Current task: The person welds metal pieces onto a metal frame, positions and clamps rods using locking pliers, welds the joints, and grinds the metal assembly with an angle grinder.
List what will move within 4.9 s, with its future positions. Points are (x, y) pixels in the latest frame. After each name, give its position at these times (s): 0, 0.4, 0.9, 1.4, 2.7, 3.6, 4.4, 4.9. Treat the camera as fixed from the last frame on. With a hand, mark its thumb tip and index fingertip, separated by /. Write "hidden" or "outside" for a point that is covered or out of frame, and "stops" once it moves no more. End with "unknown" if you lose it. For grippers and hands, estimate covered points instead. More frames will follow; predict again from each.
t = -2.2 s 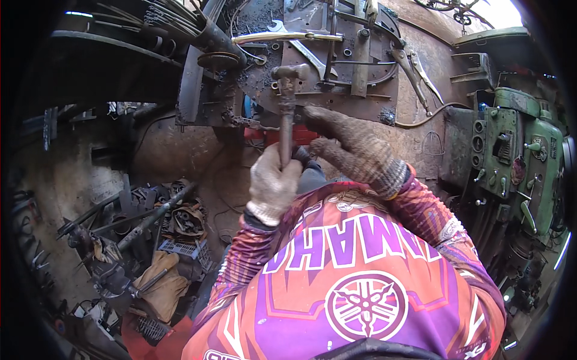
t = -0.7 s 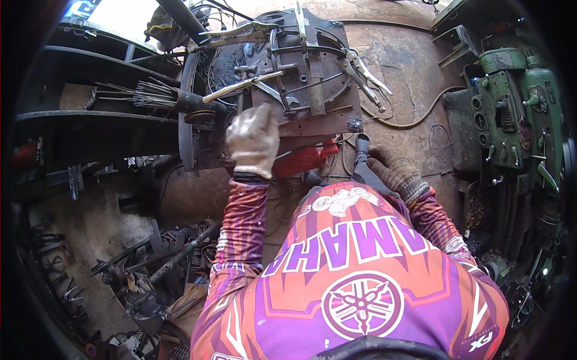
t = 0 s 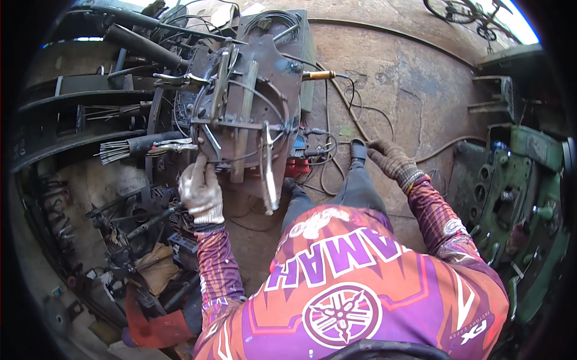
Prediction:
orange angle grinder: (316, 76) (316, 76) (317, 75) hidden (301, 208) (181, 236) (167, 237) (152, 256)
left hand: (209, 166)/(205, 156) (209, 172)/(211, 153) (208, 175)/(211, 153) (207, 173)/(209, 155) (279, 314)/(259, 264) (217, 256)/(206, 223) (213, 246)/(203, 224) (208, 246)/(193, 220)
right hand: (369, 152)/(371, 145) (341, 73)/(348, 68) (319, 82)/(324, 74) (321, 91)/(326, 85) (334, 255)/(354, 246) (233, 264)/(223, 243) (225, 258)/(223, 226) (232, 245)/(225, 237)

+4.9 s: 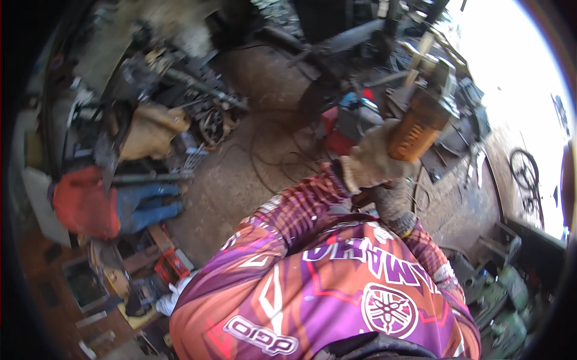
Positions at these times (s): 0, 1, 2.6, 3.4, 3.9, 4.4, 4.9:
orange angle grinder: (426, 117) (405, 153) stops
left hand: (413, 170)/(412, 134) (388, 196)/(386, 158) (383, 200)/(390, 176) (383, 198)/(391, 168) (386, 197)/(391, 180) (385, 199)/(391, 178) (383, 201)/(390, 169)
right hand: (365, 186)/(364, 173) (375, 165)/(388, 152) (385, 159)/(402, 147) (385, 157)/(400, 145) (387, 156)/(402, 144) (386, 157)/(401, 145) (388, 158)/(406, 146)

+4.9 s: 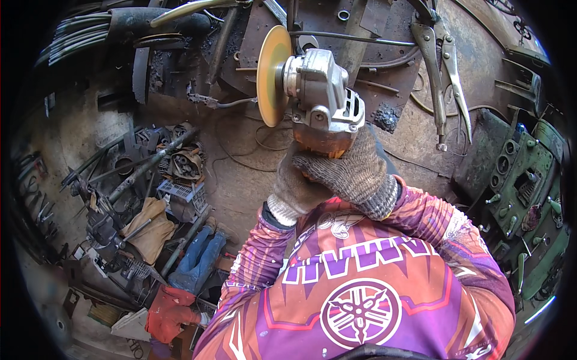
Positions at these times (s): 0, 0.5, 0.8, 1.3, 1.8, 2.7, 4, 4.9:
left hand: (342, 184)/(327, 140) (343, 184)/(328, 140) (344, 183)/(329, 139) (346, 183)/(333, 145) (346, 179)/(329, 138) (342, 178)/(327, 138) (333, 173)/(325, 153) (336, 184)/(323, 143)
right hand: (297, 165)/(318, 112) (300, 161)/(315, 118) (299, 161)/(314, 117) (299, 162)/(316, 115) (297, 159)/(317, 111) (296, 157)/(318, 106) (293, 150)/(314, 106) (292, 162)/(310, 116)

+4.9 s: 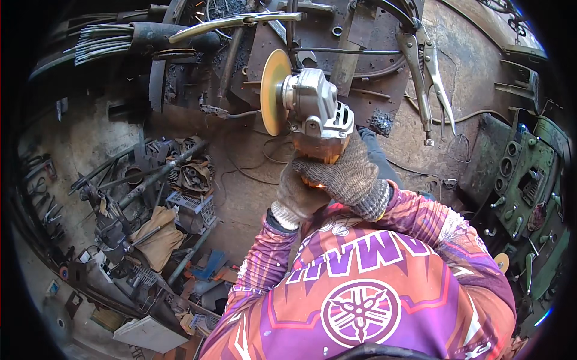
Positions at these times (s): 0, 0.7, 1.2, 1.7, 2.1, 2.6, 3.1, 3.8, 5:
orange angle grinder: (318, 125) (321, 119) (320, 116) (319, 115) (311, 127) (300, 133) (276, 106) (409, 108) (443, 48)
left hand: (339, 188)/(326, 150) (339, 184)/(325, 144) (336, 180)/(321, 146) (337, 184)/(322, 147) (334, 188)/(319, 153) (334, 190)/(312, 155) (324, 183)/(303, 161) (365, 200)/(371, 185) (434, 115)/(422, 100)
right hand: (297, 166)/(313, 124) (299, 158)/(315, 122) (296, 156)/(314, 115) (294, 156)/(312, 115) (291, 169)/(310, 127) (284, 179)/(291, 129) (260, 165)/(275, 99) (434, 137)/(419, 73) (427, 53)/(439, 53)

